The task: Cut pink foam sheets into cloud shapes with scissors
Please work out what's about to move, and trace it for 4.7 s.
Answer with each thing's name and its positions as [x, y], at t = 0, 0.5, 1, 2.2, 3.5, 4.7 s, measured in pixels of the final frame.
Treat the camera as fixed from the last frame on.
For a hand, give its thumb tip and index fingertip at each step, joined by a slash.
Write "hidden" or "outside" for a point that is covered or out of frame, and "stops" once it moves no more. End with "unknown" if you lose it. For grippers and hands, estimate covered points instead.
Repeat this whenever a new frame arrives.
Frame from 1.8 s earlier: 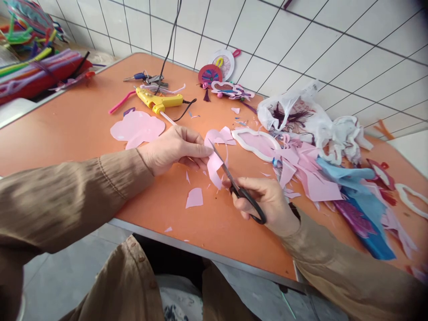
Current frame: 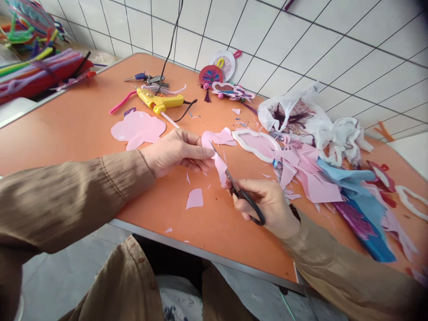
left hand: [226, 158]/[213, 159] [222, 151]/[209, 156] [221, 158]/[213, 159] [222, 155]/[210, 156] [217, 153]/[211, 155] [219, 145]/[209, 148]

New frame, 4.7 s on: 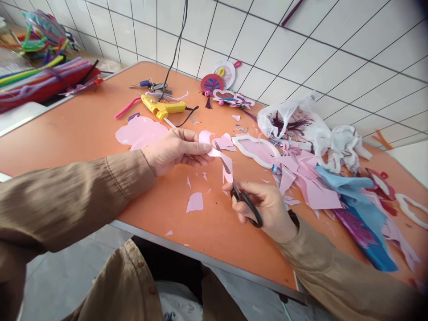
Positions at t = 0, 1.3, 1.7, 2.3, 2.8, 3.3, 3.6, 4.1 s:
black-handled scissors: [235, 186] [235, 167] [231, 167] [228, 169] [230, 177] stops
pink foam cloud outline: [218, 156] [213, 121] [222, 139] [217, 145] [207, 123] [215, 122] stops
left hand: [220, 150]/[210, 153] [218, 142]/[210, 142] [229, 165]/[221, 163] [223, 156]/[206, 157] [209, 136]/[201, 140] [212, 137]/[205, 142] stops
right hand: [223, 206]/[224, 196] [223, 179]/[228, 153] [219, 174]/[225, 150] [215, 180]/[221, 161] [220, 193]/[219, 160] [221, 187]/[222, 177] [221, 186]/[224, 179] [222, 187]/[226, 183]

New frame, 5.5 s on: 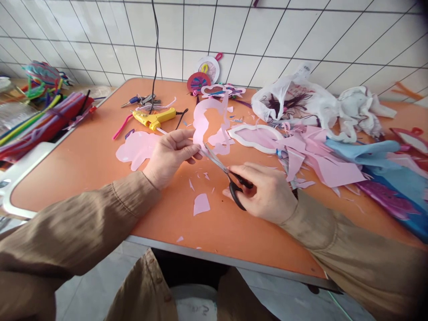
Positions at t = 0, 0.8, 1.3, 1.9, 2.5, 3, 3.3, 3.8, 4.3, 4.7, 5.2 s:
black-handled scissors: [228, 172] [231, 170] [233, 172] [233, 175] [276, 144] [265, 146] [265, 147] [263, 148] [259, 147] [242, 176] [235, 177]
pink foam cloud outline: [211, 125] [216, 129] [216, 136] [201, 136] [221, 132] [222, 147] [224, 150] [223, 151] [221, 147] [207, 150] [207, 152]
left hand: [205, 148]/[198, 137] [206, 147]/[197, 146] [211, 156]/[202, 153] [206, 153]/[197, 150] [219, 163]/[209, 160] [225, 174]/[218, 169] [229, 181]/[218, 176] [225, 175]/[216, 172] [214, 153]/[210, 162] [215, 149]/[201, 157] [214, 149]/[203, 157]
right hand: [226, 185]/[225, 176] [227, 183]/[227, 176] [224, 184]/[227, 177] [223, 187]/[223, 176] [265, 155]/[255, 152] [234, 165]/[248, 151] [239, 165]/[246, 153] [239, 164]/[246, 156] [241, 159]/[248, 148] [233, 195]/[226, 181] [227, 196]/[221, 184]

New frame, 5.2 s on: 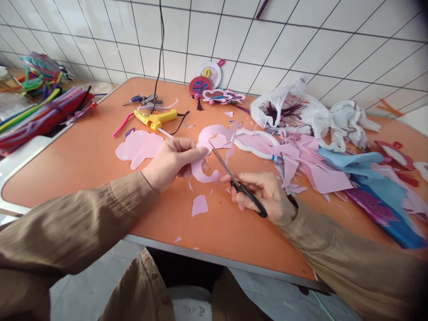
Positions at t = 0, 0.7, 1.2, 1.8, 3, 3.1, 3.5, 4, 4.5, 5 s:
pink foam cloud outline: [209, 154] [211, 166] [211, 166] [211, 167] stops
left hand: [216, 151]/[204, 159] [220, 157]/[209, 172] [224, 162]/[209, 173] [224, 164]/[210, 172] [214, 158]/[204, 170] [214, 159]/[204, 170] [215, 159]/[204, 170] [218, 163]/[203, 174] [215, 159]/[202, 169] [219, 164]/[202, 172]
right hand: [227, 198]/[219, 186] [227, 198]/[221, 190] [227, 199]/[222, 192] [227, 198]/[220, 190] [225, 198]/[219, 191] [225, 197]/[219, 191] [223, 198]/[221, 193] stops

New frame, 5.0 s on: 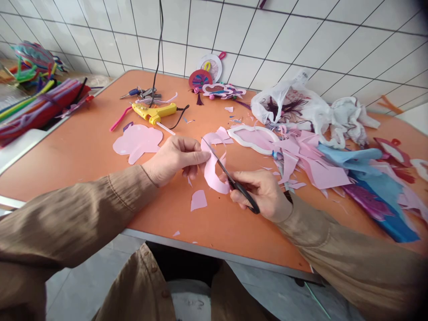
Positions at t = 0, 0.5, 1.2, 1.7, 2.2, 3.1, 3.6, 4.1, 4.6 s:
black-handled scissors: [230, 178] [229, 179] [230, 179] [230, 180] [230, 180] [231, 181] [231, 180] [233, 184] [236, 186]

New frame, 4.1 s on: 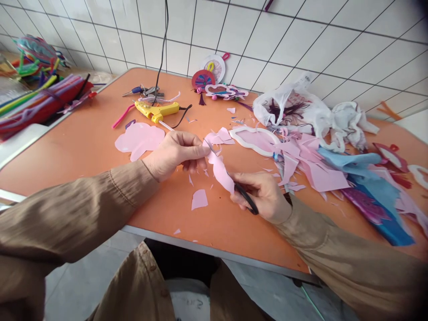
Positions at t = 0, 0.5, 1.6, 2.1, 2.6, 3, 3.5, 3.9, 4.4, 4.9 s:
black-handled scissors: [235, 185] [236, 186] [233, 183] [239, 189] [239, 184] [255, 155] [240, 159] [234, 165] [229, 165] [224, 170]
pink foam cloud outline: [217, 164] [218, 165] [217, 166] [221, 166] [218, 158] [202, 146] [189, 168] [181, 163] [207, 164] [194, 142]
left hand: [223, 155]/[204, 162] [223, 157]/[207, 163] [220, 155]/[206, 160] [220, 158]/[207, 163] [210, 147]/[198, 153] [192, 138]/[183, 144] [184, 141]/[180, 144] [186, 134]/[169, 139] [218, 147]/[199, 144] [231, 127]/[229, 123]
right hand: [224, 194]/[223, 194] [224, 194]/[214, 186] [224, 195]/[217, 185] [223, 199]/[231, 194] [223, 194]/[223, 187] [234, 167]/[237, 154] [241, 165]/[240, 162] [231, 173]/[233, 163] [228, 170]/[231, 169] [254, 120]/[250, 134]

